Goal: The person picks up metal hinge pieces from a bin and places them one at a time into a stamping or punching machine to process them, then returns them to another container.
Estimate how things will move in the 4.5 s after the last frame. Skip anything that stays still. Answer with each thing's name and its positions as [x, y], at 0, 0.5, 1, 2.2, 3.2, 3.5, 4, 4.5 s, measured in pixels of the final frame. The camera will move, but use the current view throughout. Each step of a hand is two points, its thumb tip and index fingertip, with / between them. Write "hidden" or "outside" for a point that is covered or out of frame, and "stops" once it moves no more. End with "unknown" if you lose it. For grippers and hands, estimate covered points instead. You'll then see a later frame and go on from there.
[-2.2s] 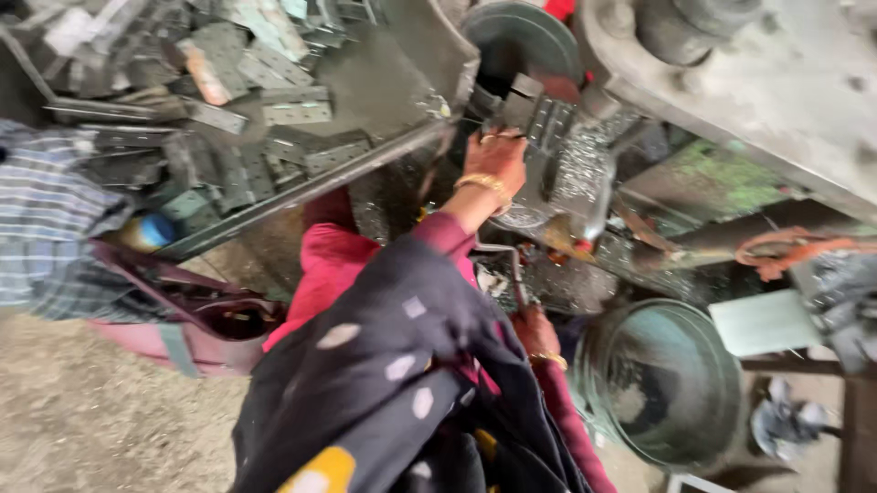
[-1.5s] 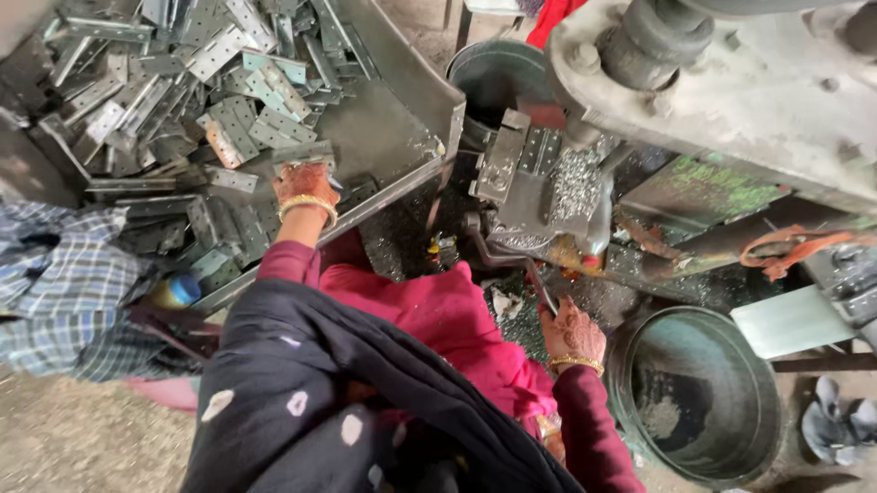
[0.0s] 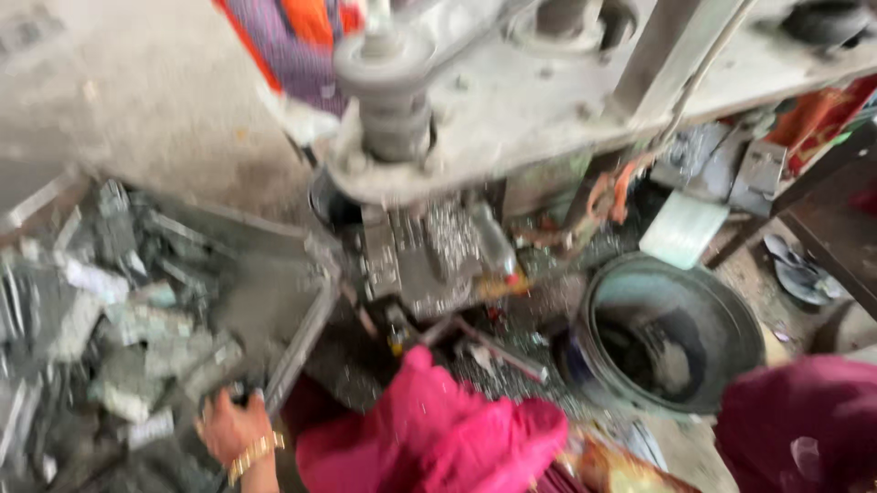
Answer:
bent metal lever handle: [491, 346] [491, 346] [465, 323] [467, 337] [469, 335] [468, 334] [468, 335] [469, 345]
dark steel hinge: [241, 394] [243, 371] [380, 285] [400, 254] [397, 235] [395, 228] stops
left hand: [258, 396]/[231, 394] [258, 377]/[238, 374] [366, 300]/[370, 284] [406, 284]/[402, 279] [406, 268]/[404, 266] [405, 262]/[404, 262] [404, 249]/[404, 244] [400, 252]/[399, 240]
right hand: [506, 340]/[509, 317] [597, 356]/[619, 327] [471, 345]/[485, 311] [479, 350]/[493, 334] [487, 371]/[497, 360] [483, 358]/[498, 351] [476, 363]/[491, 354] [479, 370]/[491, 360]

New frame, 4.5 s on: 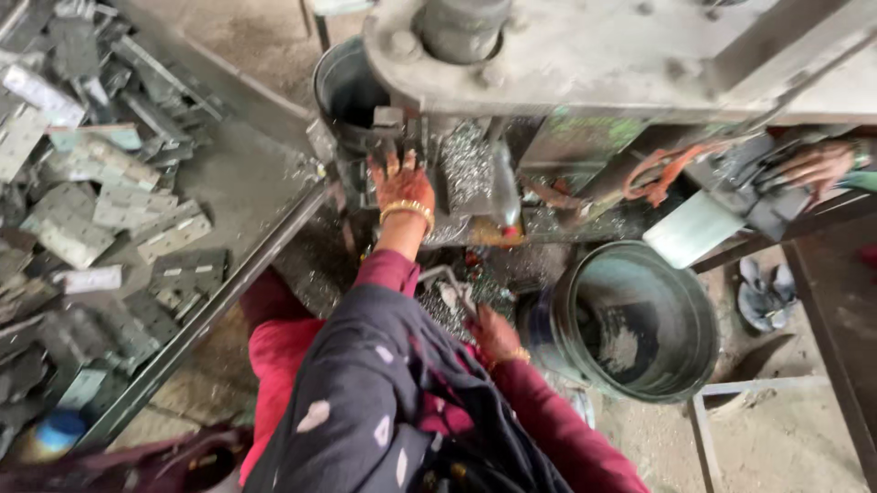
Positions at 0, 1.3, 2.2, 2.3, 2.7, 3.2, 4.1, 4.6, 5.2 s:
bent metal lever handle: [460, 292] [462, 270] [462, 278] [459, 288] [461, 290] [464, 288] [443, 249] [450, 258] [464, 286]
dark steel hinge: [418, 142] [418, 182] [419, 161] [419, 161] [416, 149] [424, 147] [411, 146] [411, 146] hidden
dark steel hinge: [189, 270] [189, 270] [189, 270] [189, 270] [189, 270] [189, 270] [214, 227] [403, 184] [421, 172]
left hand: [419, 177]/[419, 163] [435, 207]/[418, 193] [422, 186]/[418, 178] [417, 194]/[416, 177] [419, 181]/[416, 163] [429, 174]/[417, 153] [210, 228]/[208, 221] [400, 198]/[402, 179] [421, 198]/[417, 182]
right hand: [466, 320]/[480, 312] [479, 293]/[493, 283] [473, 314]/[488, 308] [466, 316]/[481, 308] [466, 318]/[484, 314] [471, 321]/[484, 318] [479, 253]/[489, 240] [475, 270]/[486, 251] [472, 318]/[486, 310]

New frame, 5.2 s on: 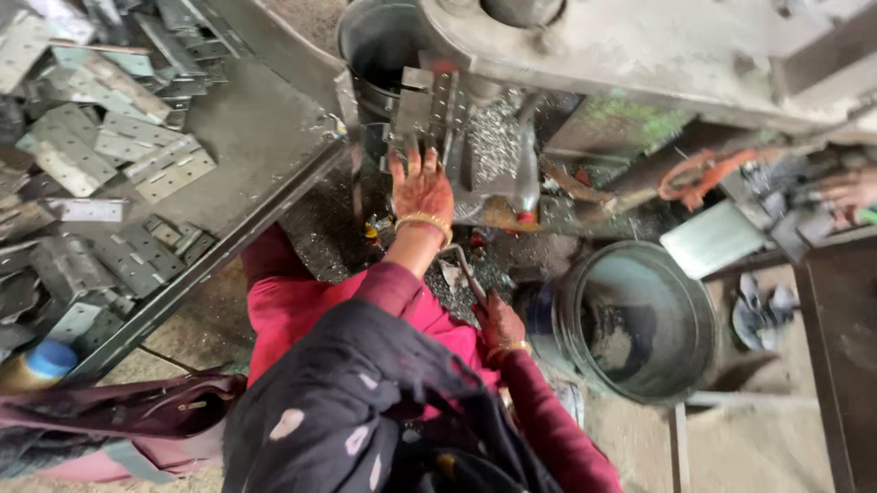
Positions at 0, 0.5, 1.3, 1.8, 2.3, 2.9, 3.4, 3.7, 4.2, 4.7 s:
bent metal lever handle: [469, 273] [472, 272] [471, 273] [468, 237] [475, 230] [478, 256] [467, 274] [466, 263] [461, 279] [467, 242]
dark steel hinge: [441, 148] [445, 127] [448, 106] [439, 167] [434, 169] [440, 136] [437, 135] [439, 124] [438, 114] [433, 122]
grey steel hinge: [170, 168] [170, 168] [170, 168] [170, 168] [170, 168] [170, 168] [170, 168] [170, 168] [170, 168] [157, 190]
left hand: [437, 176]/[433, 158] [443, 171]/[440, 160] [443, 140]/[436, 123] [449, 192]/[457, 173] [437, 196]/[441, 187] [443, 169]/[437, 163] [436, 167]/[433, 159] [436, 157]/[433, 146] [438, 154]/[432, 138] [234, 173]/[229, 171]
right hand: [474, 306]/[487, 299] [471, 301]/[488, 301] [468, 304]/[481, 302] [488, 249]/[500, 238] [489, 248]/[508, 236] [493, 289]/[508, 288] [466, 300]/[483, 299] [476, 299]/[495, 295] [470, 304]/[486, 298] [496, 262]/[509, 237]

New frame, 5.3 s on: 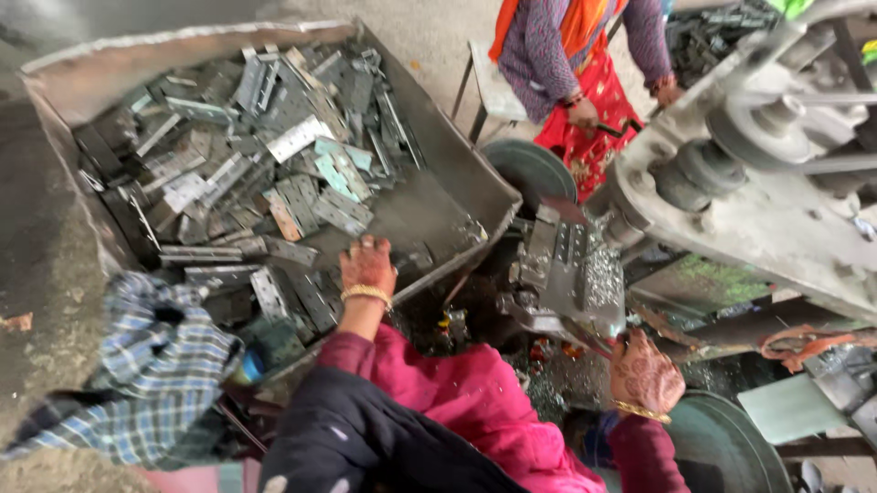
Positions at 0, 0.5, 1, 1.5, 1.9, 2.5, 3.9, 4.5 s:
bent metal lever handle: [586, 338] [587, 345] [586, 337] [585, 337] [583, 335] [581, 338] [559, 364] [544, 378]
grey steel hinge: [363, 248] [369, 257] [378, 245] [471, 229] [585, 260] [573, 252] [569, 248] [569, 241]
left hand: [391, 266]/[385, 245] [395, 275]/[379, 246] [384, 261]/[375, 236] [434, 246]/[421, 233] [555, 283]/[565, 273] [544, 278]/[549, 271] [552, 274]/[547, 265] [556, 268]/[553, 253]
right hand: [618, 343]/[632, 340] [618, 356]/[629, 356] [607, 347]/[617, 339] [596, 359]/[613, 344] [590, 361]/[604, 346] [592, 364]/[605, 351] [570, 407]/[583, 396] [549, 417]/[562, 399]

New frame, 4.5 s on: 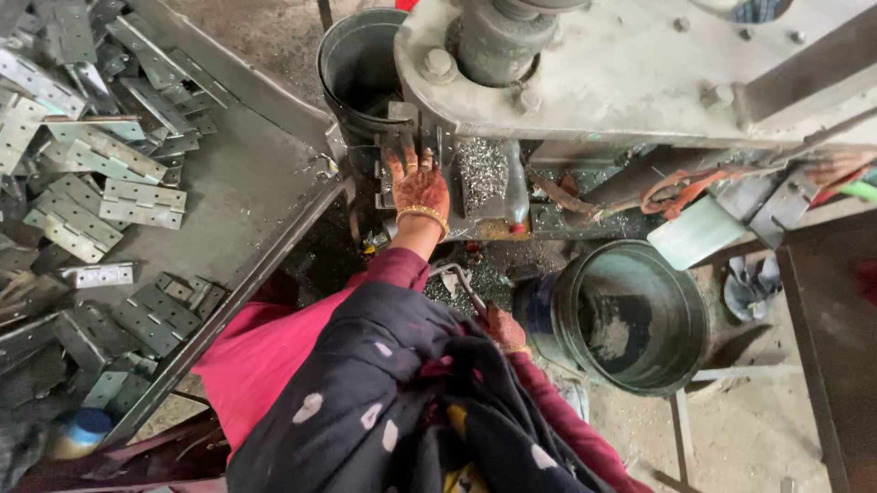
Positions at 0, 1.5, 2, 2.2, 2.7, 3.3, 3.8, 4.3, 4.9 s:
bent metal lever handle: [467, 288] [476, 285] [474, 285] [467, 279] [466, 282] [453, 261] [471, 260] [480, 273] [476, 270]
grey steel hinge: [434, 141] [440, 174] [434, 158] [428, 141] [437, 132] [439, 145] [439, 145] [439, 145] hidden
silver steel hinge: [143, 204] [143, 204] [143, 204] [143, 204] [143, 204] [145, 204] [342, 188] [448, 215] [434, 161]
left hand: [434, 176]/[431, 157] [441, 206]/[437, 190] [428, 203]/[429, 200] [428, 184]/[426, 179] [437, 176]/[427, 149] [204, 213]/[135, 202] [331, 191]/[322, 165] [455, 242]/[443, 211] [434, 202]/[429, 188]
right hand: [480, 325]/[490, 302] [477, 315]/[492, 305] [482, 314]/[496, 308] [478, 305]/[492, 299] [474, 302]/[487, 295] [472, 251]/[487, 240] [483, 271]/[501, 261] [485, 295]/[502, 264] [495, 305]/[508, 297]

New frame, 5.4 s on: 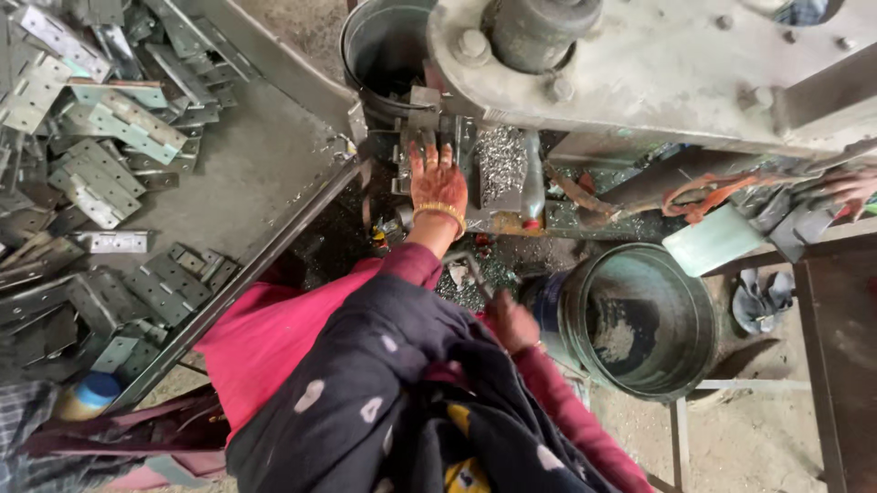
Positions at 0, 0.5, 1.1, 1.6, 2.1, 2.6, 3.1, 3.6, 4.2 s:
silver steel hinge: [459, 141] [468, 130] [469, 160] [456, 174] [459, 158] [460, 139] [464, 129] [451, 149] [451, 149]
pale greenish steel hinge: [138, 129] [138, 129] [138, 129] [138, 129] [138, 129] [138, 129] [138, 129] [105, 159] [416, 181]
left hand: [456, 169]/[451, 155] [459, 161]/[455, 144] [486, 181]/[483, 157] [465, 208]/[454, 184] [455, 194]/[450, 183] [454, 178]/[452, 166] [465, 175]/[459, 152] [178, 169]/[125, 167] [408, 209]/[409, 195]
right hand: [487, 306]/[499, 298] [485, 305]/[496, 291] [494, 284]/[509, 265] [502, 293]/[517, 267] [498, 308]/[513, 301] [485, 307]/[497, 294] [483, 308]/[495, 297] [499, 268]/[512, 252] [500, 285]/[518, 265]

